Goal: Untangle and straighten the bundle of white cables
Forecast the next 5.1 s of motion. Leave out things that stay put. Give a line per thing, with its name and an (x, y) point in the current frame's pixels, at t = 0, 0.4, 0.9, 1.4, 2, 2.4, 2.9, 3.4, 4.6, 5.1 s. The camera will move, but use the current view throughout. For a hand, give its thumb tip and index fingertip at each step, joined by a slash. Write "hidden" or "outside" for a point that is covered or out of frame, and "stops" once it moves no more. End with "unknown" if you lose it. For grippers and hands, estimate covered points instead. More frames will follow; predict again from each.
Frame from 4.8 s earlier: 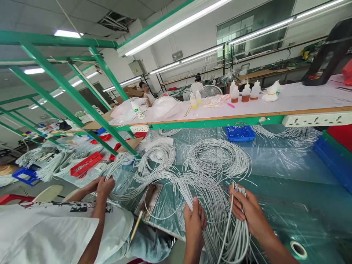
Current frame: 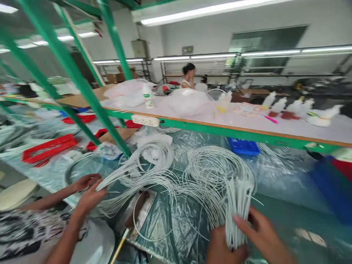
bundle of white cables: (237, 216) (244, 216) (247, 229) (255, 263) (265, 251) outside outside (287, 250) outside (279, 245)
left hand: (227, 224)/(237, 229) (262, 250)/(259, 243) (262, 256)/(257, 255) (226, 220)/(236, 227) (255, 232)/(256, 242) (278, 254)/(271, 262) outside/(285, 262) (293, 252)/(274, 241) (209, 225)/(193, 229) (292, 255)/(271, 251)
right hand: (237, 216)/(233, 207) (241, 205)/(236, 209) (243, 208)/(244, 221) (273, 222)/(267, 233) (264, 256)/outside (288, 260)/outside (322, 235)/(301, 235) (302, 244)/(280, 243) outside/(348, 249) (290, 239)/(270, 237)

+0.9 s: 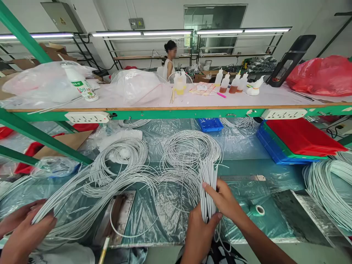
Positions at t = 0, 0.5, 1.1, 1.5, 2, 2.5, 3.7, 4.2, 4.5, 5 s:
bundle of white cables: (208, 197) (212, 222) (219, 208) (232, 213) (245, 210) (233, 200) (231, 211) (228, 199) (229, 202) (227, 194)
left hand: (219, 211)/(217, 212) (189, 197)/(200, 199) (210, 198)/(215, 203) (225, 208)/(225, 213) (245, 209)/(233, 209) (236, 200)/(226, 197) (171, 211)/(161, 219) (234, 204)/(225, 205) (237, 205)/(228, 203) (233, 204)/(225, 202)
right hand: (202, 182)/(205, 192) (222, 184)/(220, 194) (218, 213)/(221, 225) (232, 208)/(229, 214) (249, 181)/(240, 185) (240, 193)/(229, 197) (267, 169)/(267, 182) (233, 192)/(224, 195) (229, 197)/(223, 198) (234, 189)/(225, 190)

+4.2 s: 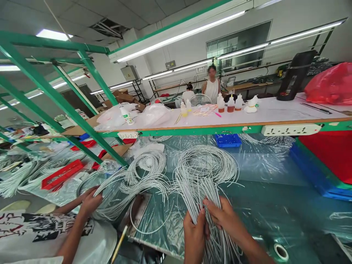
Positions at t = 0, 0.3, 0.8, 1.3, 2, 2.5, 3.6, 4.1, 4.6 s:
bundle of white cables: (205, 205) (206, 208) (206, 201) (204, 206) (201, 204) (203, 211) (193, 216) (189, 204) (186, 206)
left hand: (205, 208)/(205, 212) (207, 210)/(208, 211) (206, 209)/(207, 209) (205, 209)/(202, 209) (207, 211)/(203, 215) (207, 215)/(203, 219) (189, 210)/(188, 221) (189, 211)/(189, 212) (182, 205)/(188, 203)
right hand: (205, 198)/(206, 203) (202, 202)/(205, 205) (207, 196)/(208, 199) (212, 193)/(211, 197) (206, 206)/(199, 207) (207, 205)/(206, 214) (195, 218)/(197, 223) (190, 212)/(187, 204) (194, 210)/(193, 210)

